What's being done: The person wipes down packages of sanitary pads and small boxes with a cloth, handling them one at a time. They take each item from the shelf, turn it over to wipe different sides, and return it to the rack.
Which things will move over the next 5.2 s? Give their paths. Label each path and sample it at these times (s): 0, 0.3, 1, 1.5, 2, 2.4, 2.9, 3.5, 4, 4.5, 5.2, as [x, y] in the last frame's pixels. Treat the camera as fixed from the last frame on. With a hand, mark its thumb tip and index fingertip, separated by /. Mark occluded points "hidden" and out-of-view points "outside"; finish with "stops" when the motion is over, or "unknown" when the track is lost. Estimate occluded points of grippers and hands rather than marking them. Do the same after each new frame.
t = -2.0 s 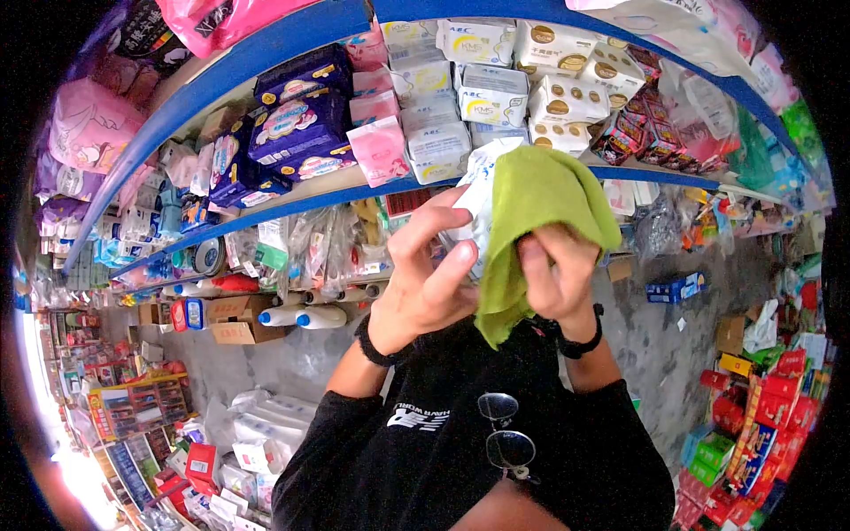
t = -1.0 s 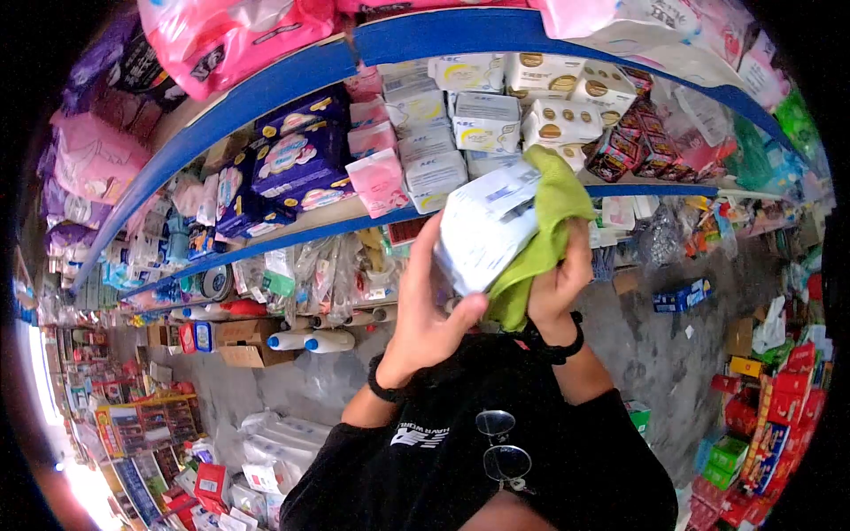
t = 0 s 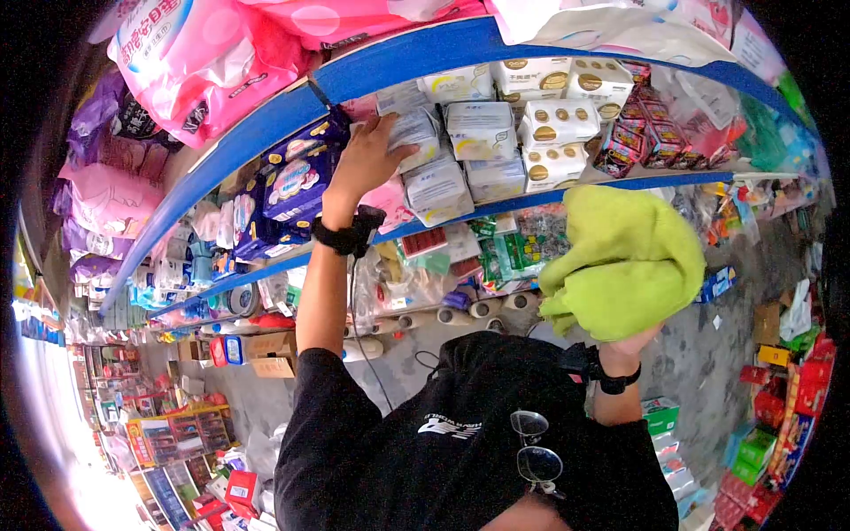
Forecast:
green cloth: [624, 263] [627, 255] [673, 217] [743, 225] [742, 236] [743, 243] [731, 229] [733, 199] [727, 203] [724, 216] [759, 230]
white pad pack with gold dots: [599, 82] [599, 82] [599, 82] [599, 82] [599, 82] [599, 82] [606, 82] [661, 91] [713, 179] [700, 188] [734, 227]
left hand: [415, 144]/[400, 110] [426, 140]/[413, 107] [684, 183]/[680, 178] [770, 284]/[770, 268] [733, 147]/[724, 130] [609, 96]/[599, 57] [610, 102]/[608, 66] [655, 114]/[663, 78] [727, 228]/[716, 179] [741, 231]/[704, 184] [742, 259]/[748, 188]
right hand: [664, 286]/[647, 247] [670, 277]/[653, 241] [677, 213]/[671, 188] [730, 247]/[724, 214] [745, 246]/[734, 220] [743, 249]/[732, 225] [737, 233]/[724, 209] [734, 210]/[722, 183] [715, 201]/[715, 173] [728, 201]/[708, 185] [741, 259]/[751, 212]

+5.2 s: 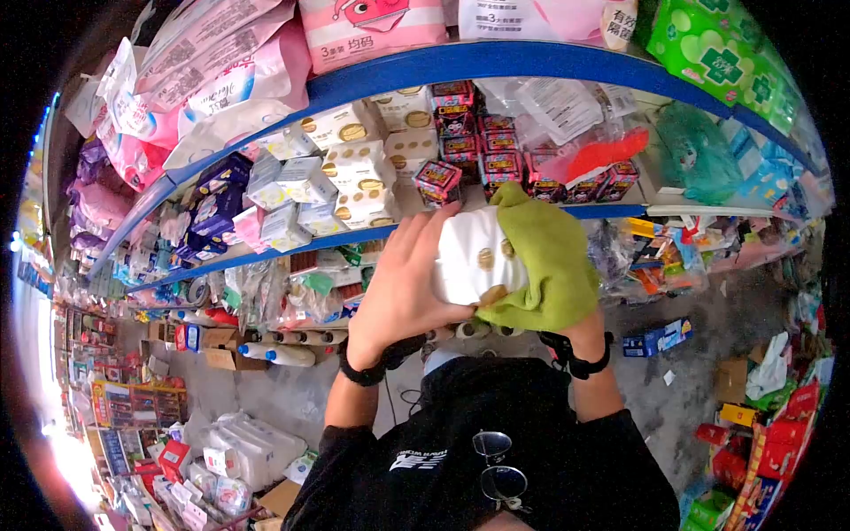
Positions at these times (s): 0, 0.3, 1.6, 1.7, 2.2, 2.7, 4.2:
green cloth: [547, 263] [520, 264] [497, 244] [516, 250] [547, 261] [566, 249] [561, 292]
white pad pack with gold dots: [475, 258] [469, 257] [422, 211] [449, 202] [498, 209] [427, 119] [435, 118]
small pink and black box: [438, 183] [438, 183] [438, 183] [438, 183] [438, 183] [438, 183] [532, 238]
left hand: [468, 298]/[454, 203] [477, 287]/[454, 198] [373, 235]/[398, 203] [407, 216]/[405, 189] [474, 248]/[474, 185] [410, 130]/[416, 95] [513, 279]/[482, 207]
right hand: [506, 301]/[520, 237] [483, 337]/[486, 283] [465, 267]/[477, 229] [491, 244]/[494, 222] [537, 231]/[523, 214] [590, 221]/[558, 208] [525, 289]/[555, 231]

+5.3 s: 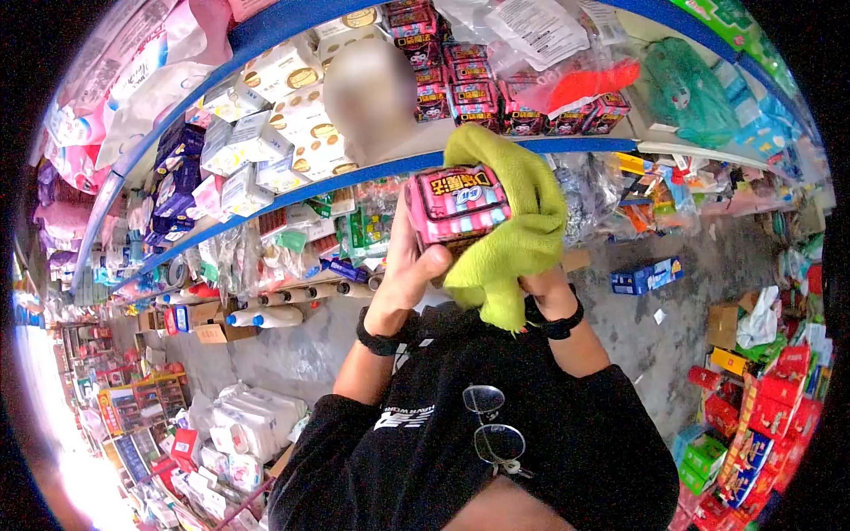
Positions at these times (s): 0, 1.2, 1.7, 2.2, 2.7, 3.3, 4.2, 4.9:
green cloth: [521, 226] [543, 203] [577, 227] [586, 241] [545, 235] [554, 236] [535, 216] [564, 184]
small pink and black box: [460, 206] [389, 103] [391, 110] stops
small pink and black box: [474, 105] [474, 105] [474, 105] [482, 105] [522, 178] [512, 182] [496, 174] [449, 93]
left hand: [443, 241]/[432, 171] [393, 119]/[371, 98] [436, 116]/[433, 86] [473, 122]/[471, 90] [508, 208]/[483, 120] [498, 249]/[484, 141] [488, 204]/[469, 134] [453, 103]/[438, 70]
right hand: [496, 243]/[496, 211] [543, 212]/[547, 189] [569, 235]/[588, 209] [566, 241]/[604, 208] [509, 220]/[548, 157] [510, 254]/[527, 209] [500, 213]/[518, 171] [555, 197]/[572, 168]

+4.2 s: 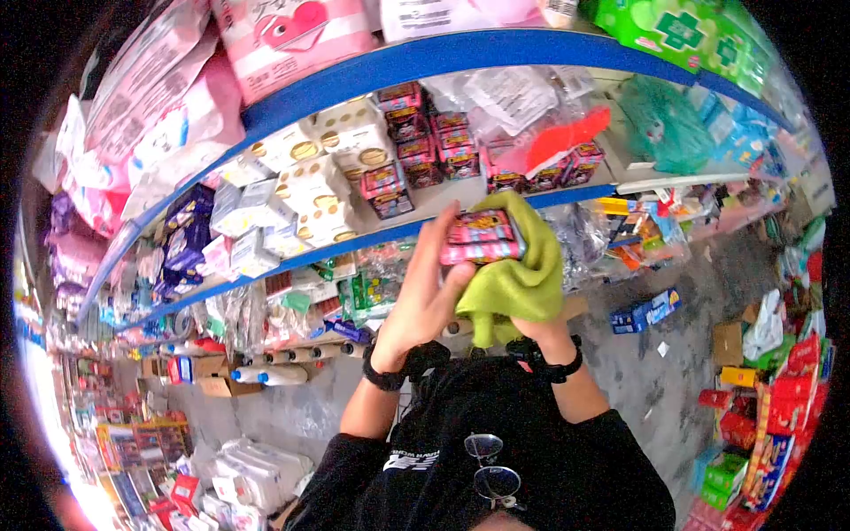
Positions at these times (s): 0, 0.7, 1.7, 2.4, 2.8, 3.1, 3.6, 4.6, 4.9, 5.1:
green cloth: [518, 272] [546, 240] [580, 255] [552, 180] [558, 202] [575, 231] [542, 269] [521, 273] [514, 276] [522, 268]
small pink and black box: [481, 238] [441, 162] [440, 172] stops
small pink and black box: [503, 169] [503, 169] [503, 169] [505, 153] [465, 189] [458, 206] [510, 237] [477, 244] [464, 236] [481, 241]
left hand: [473, 265]/[455, 204] [444, 171]/[430, 141] [508, 175]/[496, 143] [504, 174]/[481, 136] [469, 193]/[427, 163] [461, 208]/[420, 172] [497, 239]/[476, 189] [481, 278]/[459, 220] [455, 248]/[434, 211] [471, 262]/[457, 221]
right hand: [487, 272]/[502, 233] [539, 252]/[553, 224] [577, 261]/[591, 243] [560, 167]/[554, 157] [574, 186]/[562, 178] [579, 232]/[573, 218] [502, 282]/[524, 226] [487, 292]/[486, 266] [481, 298]/[480, 263] [483, 288]/[488, 245]

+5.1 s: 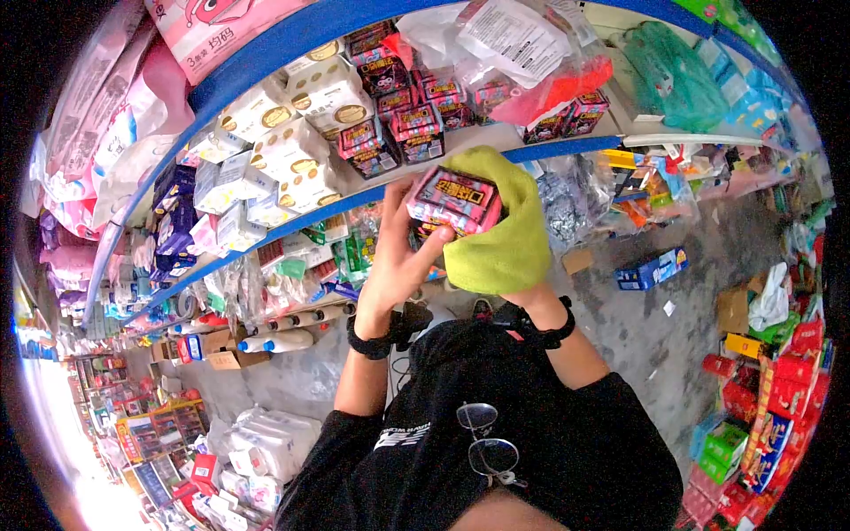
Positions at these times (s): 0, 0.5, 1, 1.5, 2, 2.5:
green cloth: [507, 232] [536, 226] [625, 230] [624, 247] [614, 253] [592, 253]
small pink and black box: [453, 206] [480, 194] [502, 143] [504, 163] [489, 119] [492, 108]
left hand: [448, 228]/[430, 182] [484, 205]/[448, 151] [503, 150]/[487, 121] [511, 148]/[489, 122] [485, 117]/[471, 95] [533, 242]/[544, 187]
right hand: [463, 257]/[467, 207] [508, 227]/[520, 198] [622, 220]/[637, 204] [624, 233]/[638, 217] [607, 244]/[619, 223] [576, 264]/[604, 232]

